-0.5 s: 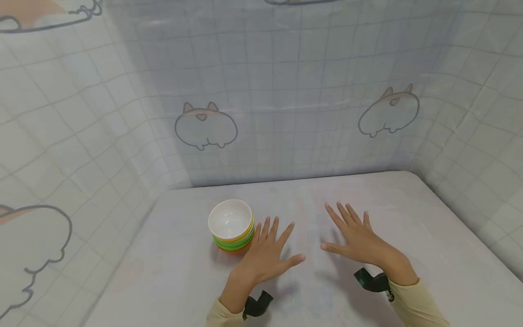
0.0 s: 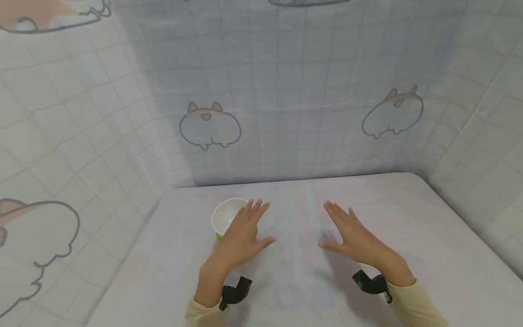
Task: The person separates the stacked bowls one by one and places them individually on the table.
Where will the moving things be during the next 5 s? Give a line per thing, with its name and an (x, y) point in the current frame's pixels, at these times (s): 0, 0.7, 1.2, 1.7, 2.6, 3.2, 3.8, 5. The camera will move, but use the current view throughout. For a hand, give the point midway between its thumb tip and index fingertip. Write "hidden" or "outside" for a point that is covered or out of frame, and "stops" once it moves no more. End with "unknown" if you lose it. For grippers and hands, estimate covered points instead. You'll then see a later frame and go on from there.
white plastic bowl: (227, 214) (227, 214) (227, 214) (227, 214) (227, 214) (239, 215) (236, 216) (249, 205)
left hand: (265, 222) (230, 214) (225, 217) (222, 217) (222, 221) stops
right hand: (317, 225) (306, 232) (296, 235) (275, 221) (246, 214) (234, 218) (230, 220) (244, 209)

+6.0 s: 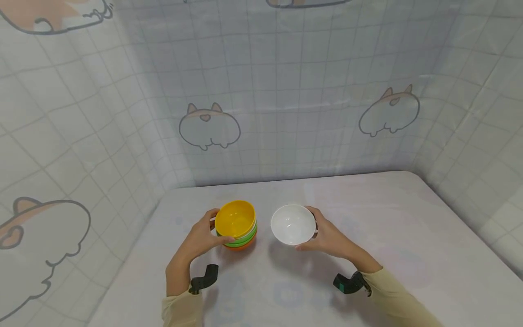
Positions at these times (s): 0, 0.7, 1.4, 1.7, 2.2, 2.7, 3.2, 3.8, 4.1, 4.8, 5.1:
white plastic bowl: (293, 225) (295, 236) (295, 236) (295, 238) stops
right hand: (292, 228) (296, 238) (295, 239) (296, 240) (296, 242) (297, 240) (300, 226) (270, 212) (257, 210) (235, 212) (234, 212)

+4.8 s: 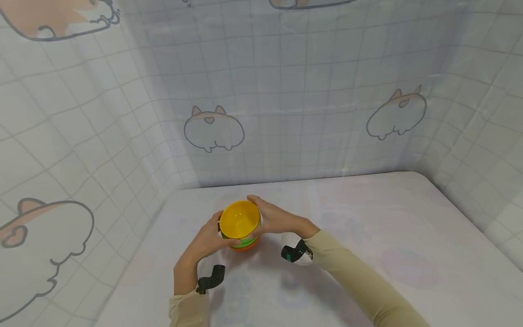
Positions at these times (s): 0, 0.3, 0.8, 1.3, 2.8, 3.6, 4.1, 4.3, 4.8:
yellow plastic bowl: (240, 220) (239, 220) (240, 220) (240, 220) (269, 216) (300, 210) (318, 209) (323, 210) (330, 212)
right hand: (238, 217) (237, 218) (237, 219) (237, 218) (268, 219) (301, 212) (318, 212) (324, 212) (330, 214)

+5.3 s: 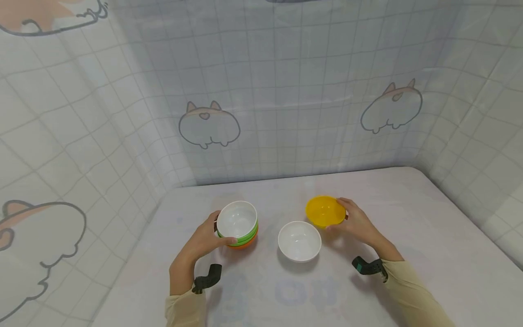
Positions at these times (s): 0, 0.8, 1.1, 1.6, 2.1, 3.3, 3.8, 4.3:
right hand: (326, 215) (326, 221) (327, 222) (326, 222) (326, 221) (323, 211) (291, 213) (255, 219)

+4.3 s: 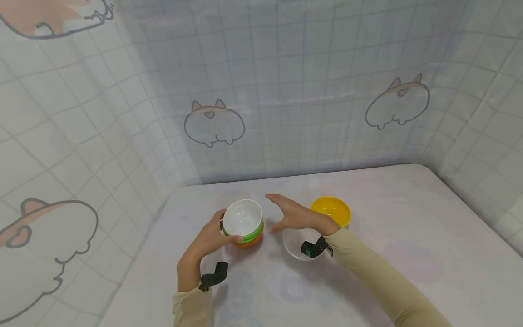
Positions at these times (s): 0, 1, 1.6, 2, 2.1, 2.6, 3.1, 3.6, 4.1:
white plastic bowl: (243, 218) (244, 217) (246, 215) (246, 215) (246, 215) (246, 213) (251, 209) (267, 210) (283, 212)
right hand: (259, 214) (244, 214) (244, 218) (244, 216) (244, 216) (243, 215) (249, 211) (264, 214) (281, 215)

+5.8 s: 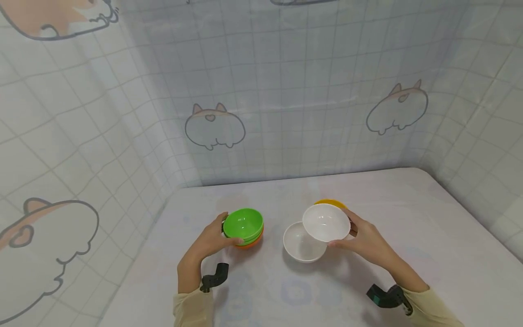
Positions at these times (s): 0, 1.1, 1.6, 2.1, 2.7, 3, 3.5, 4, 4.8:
white plastic bowl: (326, 223) (348, 242) (350, 248) (351, 251) stops
right hand: (331, 226) (352, 243) (353, 249) (354, 251) (354, 250) (355, 250) (355, 250) (359, 243) (328, 229)

